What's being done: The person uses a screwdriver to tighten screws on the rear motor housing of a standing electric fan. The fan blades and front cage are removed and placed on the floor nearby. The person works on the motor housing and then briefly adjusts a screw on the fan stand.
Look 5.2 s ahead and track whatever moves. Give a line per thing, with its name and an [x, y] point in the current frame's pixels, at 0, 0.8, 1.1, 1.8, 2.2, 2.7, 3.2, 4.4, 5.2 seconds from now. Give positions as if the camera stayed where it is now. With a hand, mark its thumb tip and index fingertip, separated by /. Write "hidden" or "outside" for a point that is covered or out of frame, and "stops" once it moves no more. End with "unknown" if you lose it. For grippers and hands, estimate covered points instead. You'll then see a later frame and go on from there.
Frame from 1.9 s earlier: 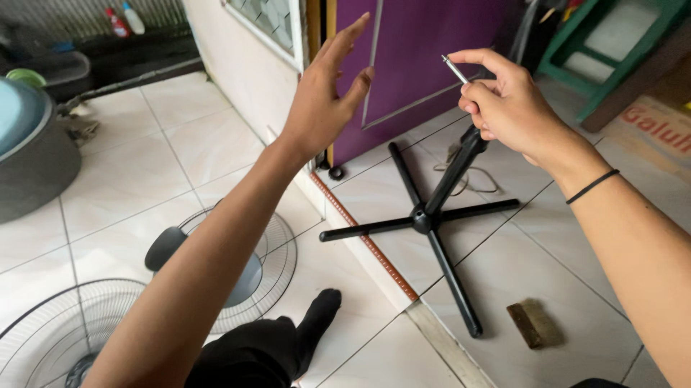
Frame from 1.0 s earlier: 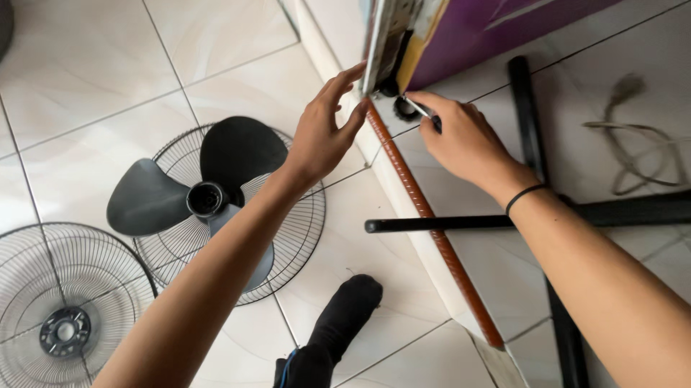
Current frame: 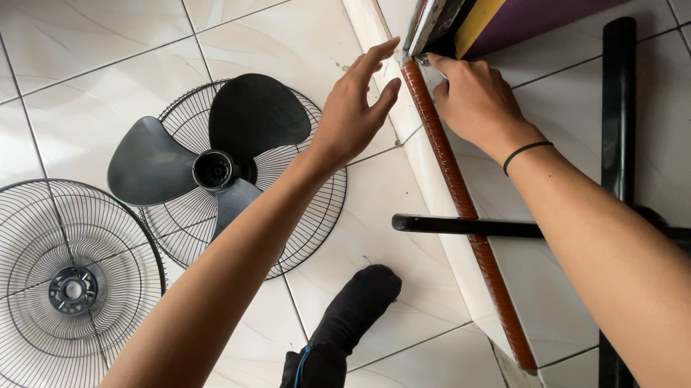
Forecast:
black-handled screwdriver: [428, 61] [444, 117] [435, 124] [497, 82] [507, 64] [498, 57] [502, 41] [510, 43] [510, 38]
left hand: [399, 84]/[396, 38] [390, 103]/[389, 55] [390, 110]/[389, 62] [447, 79]/outside [434, 75]/outside [438, 69]/outside [468, 48]/outside [510, 148]/[541, 125] [458, 49]/outside
right hand: [449, 88]/[433, 57] [438, 122]/[426, 90] [422, 132]/[410, 96] [485, 92]/[487, 69] [494, 66]/[485, 54] [488, 61]/[479, 46] [496, 46]/[484, 39] [514, 43]/[498, 41] [513, 40]/[498, 40]

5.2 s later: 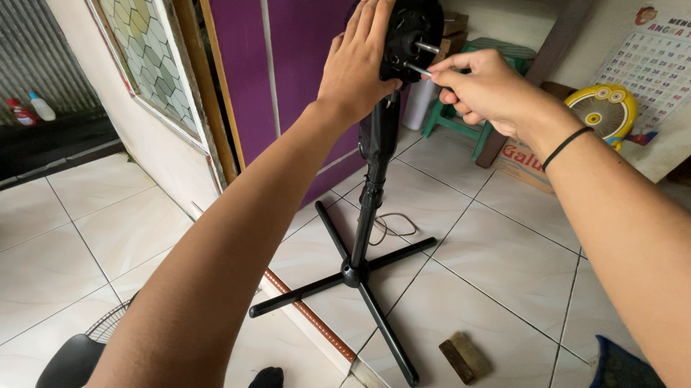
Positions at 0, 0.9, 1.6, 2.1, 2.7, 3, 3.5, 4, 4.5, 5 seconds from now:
black-handled screwdriver: [434, 75] [444, 80] [440, 81] [455, 71] [453, 83] [446, 74] [443, 70] [450, 64] [445, 72] [445, 78]
left hand: [394, 83]/outside [396, 82]/[391, 2] [395, 80]/[392, 9] [399, 83]/outside [399, 86]/outside [397, 94]/[377, 4] [402, 113]/[377, 52] [404, 120]/[377, 58] [402, 116]/[376, 56] [399, 112]/[373, 53]
right hand: [435, 78]/[426, 77] [437, 70]/[422, 89] [449, 59]/[447, 63] [469, 59]/[476, 54] [457, 80]/[464, 80] [451, 74]/[458, 77] [457, 60]/[455, 64] [455, 64]/[456, 47] [454, 65]/[451, 57] [455, 70]/[447, 69]

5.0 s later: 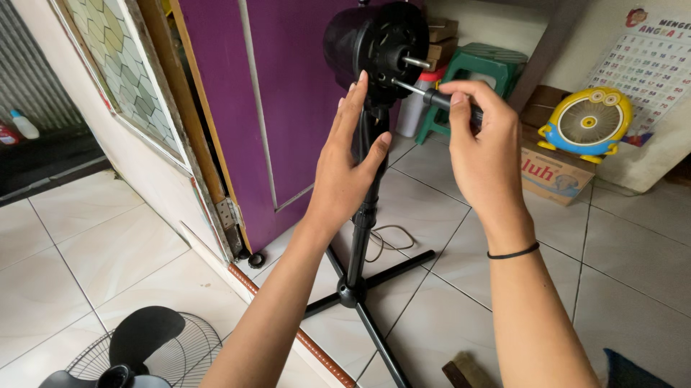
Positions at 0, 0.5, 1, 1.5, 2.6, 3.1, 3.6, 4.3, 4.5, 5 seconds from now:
right hand: [449, 92]/[441, 90] [457, 79]/[440, 84] [461, 84]/[445, 88] [462, 90]/[442, 89] [455, 91]/[439, 92] [452, 85]/[445, 80] [451, 96]/[450, 76] [448, 98]/[445, 78] [453, 91]/[441, 85] [456, 92]/[439, 91]

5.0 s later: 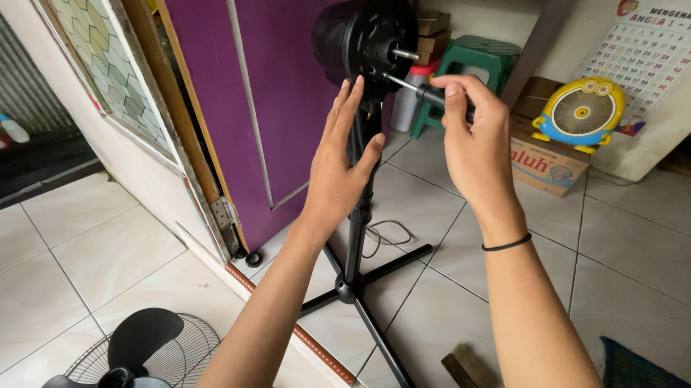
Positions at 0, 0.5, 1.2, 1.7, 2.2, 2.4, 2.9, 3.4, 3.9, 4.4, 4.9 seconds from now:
right hand: [447, 86]/[431, 85] [449, 79]/[436, 82] [446, 94]/[446, 73] [443, 92]/[442, 70] [443, 88]/[443, 68] [441, 91]/[430, 82] [441, 89]/[428, 85] [446, 79]/[432, 82] [445, 87]/[445, 70] [446, 84]/[436, 86] [447, 83]/[433, 82]

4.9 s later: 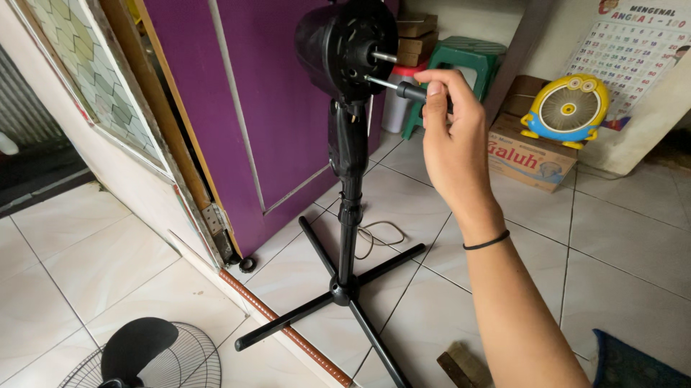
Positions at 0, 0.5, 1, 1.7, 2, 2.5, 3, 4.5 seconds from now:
left hand: [473, 290]/[479, 271] [487, 326]/[490, 297] [368, 157]/[355, 98] [376, 151]/[348, 90] stops
right hand: [429, 83]/[416, 82] [441, 86]/[444, 59] [428, 92]/[429, 74] [431, 86]/[416, 87] [425, 92]/[422, 81] [427, 83]/[418, 79] [422, 87]/[414, 86] [429, 81]/[421, 86]

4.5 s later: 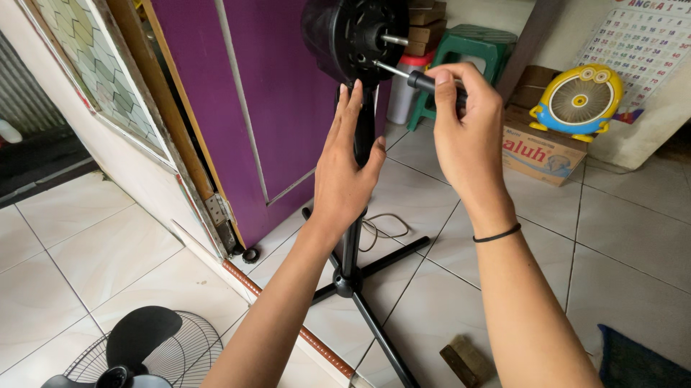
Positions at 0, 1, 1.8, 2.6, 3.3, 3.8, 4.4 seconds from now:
left hand: [381, 142]/[354, 83] [379, 143]/[355, 81] [379, 142]/[354, 82] [378, 139]/[352, 79] [377, 139]/[340, 74] [376, 140]/[341, 74] [381, 141]/[347, 74]
right hand: [437, 72]/[429, 78] [441, 76]/[440, 65] [435, 76]/[429, 70] [434, 77]/[421, 78] [436, 78]/[432, 65] [433, 79]/[431, 64] [428, 86]/[425, 81]

